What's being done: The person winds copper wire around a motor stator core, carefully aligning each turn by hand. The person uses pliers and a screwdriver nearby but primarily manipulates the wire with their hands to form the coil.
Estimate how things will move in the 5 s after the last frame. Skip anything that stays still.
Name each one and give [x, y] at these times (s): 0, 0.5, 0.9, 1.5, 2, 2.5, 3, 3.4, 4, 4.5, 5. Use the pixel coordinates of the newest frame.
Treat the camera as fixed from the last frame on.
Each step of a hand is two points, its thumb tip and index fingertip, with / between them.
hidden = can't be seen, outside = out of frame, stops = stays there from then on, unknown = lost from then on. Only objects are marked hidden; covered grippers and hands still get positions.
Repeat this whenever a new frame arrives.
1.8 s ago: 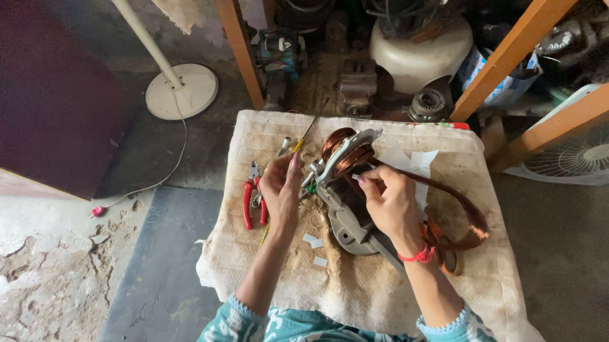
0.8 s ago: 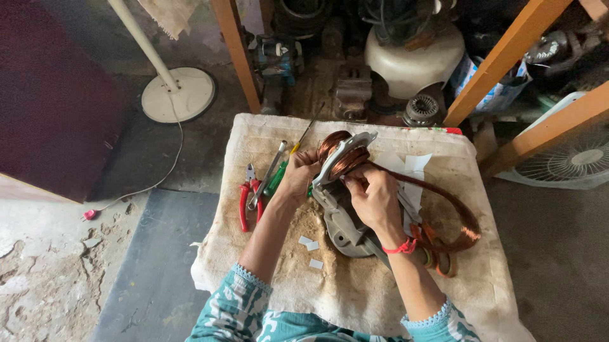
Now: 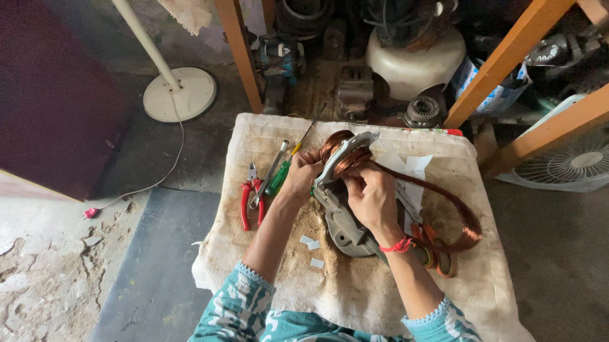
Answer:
copper wire coil bundle: [439, 191] [440, 193] [439, 193] [444, 196] [439, 189] [444, 189] [445, 190] [443, 191] [440, 187] [451, 190] [455, 192]
left hand: [329, 166]/[331, 162] [330, 164]/[331, 163] [330, 165]/[333, 163] [328, 164]/[332, 160] [331, 160]/[338, 157] [329, 158]/[337, 154] [331, 160]/[337, 156] [331, 159]/[338, 154] [329, 160]/[336, 158] [332, 156]/[338, 146] [335, 149]/[337, 143]
right hand: [347, 178]/[349, 173] [343, 182]/[341, 175] [345, 178]/[343, 170] [351, 173]/[352, 165] [353, 171]/[352, 166] [349, 167]/[352, 166] [351, 178]/[350, 174] [349, 176]/[349, 173] [348, 179]/[347, 175] [377, 179]/[388, 166] [377, 163]/[377, 153]

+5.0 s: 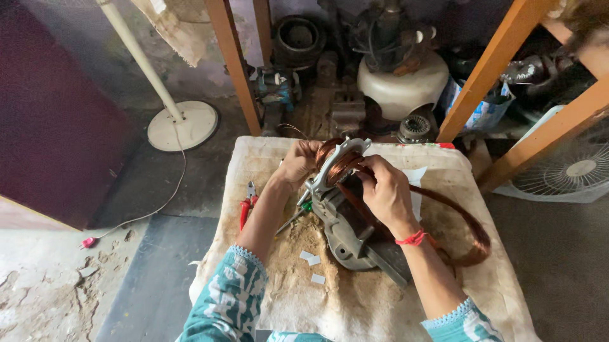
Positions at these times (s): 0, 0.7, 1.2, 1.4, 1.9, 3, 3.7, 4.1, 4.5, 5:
copper wire coil bundle: [440, 198] [445, 216] [458, 164] [446, 182] [430, 186] stops
left hand: [325, 165]/[326, 159] [329, 164]/[328, 159] [322, 158]/[322, 155] [322, 159]/[321, 154] [300, 166]/[303, 164] [306, 203]/[299, 191] stops
right hand: [364, 173]/[363, 164] [356, 181]/[359, 178] [379, 164]/[373, 161] [374, 167]/[371, 158] [326, 204]/[349, 179] [319, 206]/[332, 181] [320, 212]/[339, 180] [318, 213]/[334, 180] stops

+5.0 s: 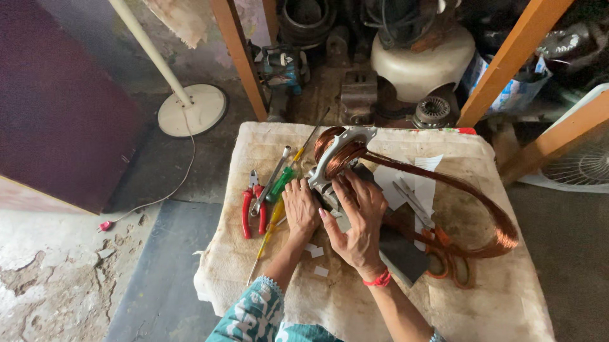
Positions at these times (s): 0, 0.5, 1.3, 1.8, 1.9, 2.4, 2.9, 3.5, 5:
left hand: [312, 194]/[306, 185] [311, 194]/[306, 185] [310, 193]/[307, 186] [310, 193]/[306, 187] [311, 191]/[307, 186] [312, 195]/[306, 186] [310, 195]/[307, 188] [309, 194]/[306, 187] [337, 193]/[335, 179]
right hand: [322, 211]/[336, 178] [325, 209]/[334, 181] [326, 207]/[346, 180] [324, 208]/[348, 179] [324, 208]/[349, 178] [322, 208]/[345, 179] [331, 197]/[349, 179] [330, 198]/[341, 177] [341, 194]/[341, 179]

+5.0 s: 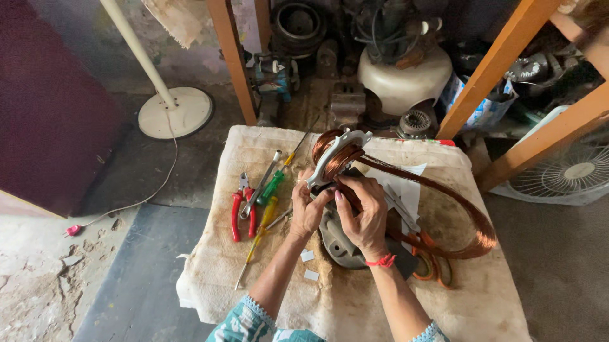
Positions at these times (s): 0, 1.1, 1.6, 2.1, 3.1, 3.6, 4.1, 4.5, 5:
copper wire coil bundle: [438, 186] [440, 186] [441, 186] [441, 186] [442, 189] [444, 187] [445, 188] [443, 187] [442, 200]
left hand: [333, 192]/[332, 179] [335, 189]/[334, 177] [338, 190]/[337, 171] [335, 190]/[335, 172] [312, 143]/[327, 138] [304, 137]/[331, 132] [322, 155]/[329, 145] [337, 151]/[333, 147] [332, 156]/[328, 152]
right hand: [340, 191]/[341, 177] [345, 188]/[346, 174] [345, 188]/[349, 171] [345, 188]/[350, 170] [346, 188]/[353, 166] stops

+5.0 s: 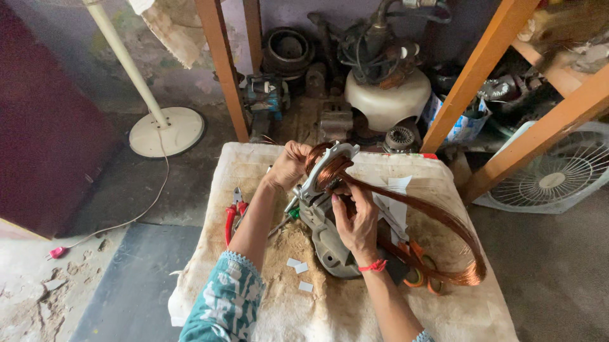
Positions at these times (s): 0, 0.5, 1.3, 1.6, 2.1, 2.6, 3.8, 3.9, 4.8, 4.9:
copper wire coil bundle: [422, 206] [421, 201] [424, 194] [422, 197] [420, 196] [421, 195] [423, 201] stops
right hand: [335, 195]/[342, 175] [334, 196]/[341, 176] [351, 172]/[351, 166] [351, 172]/[352, 167] [355, 173]/[353, 168] [356, 174]/[351, 168] [352, 173]/[352, 169] stops

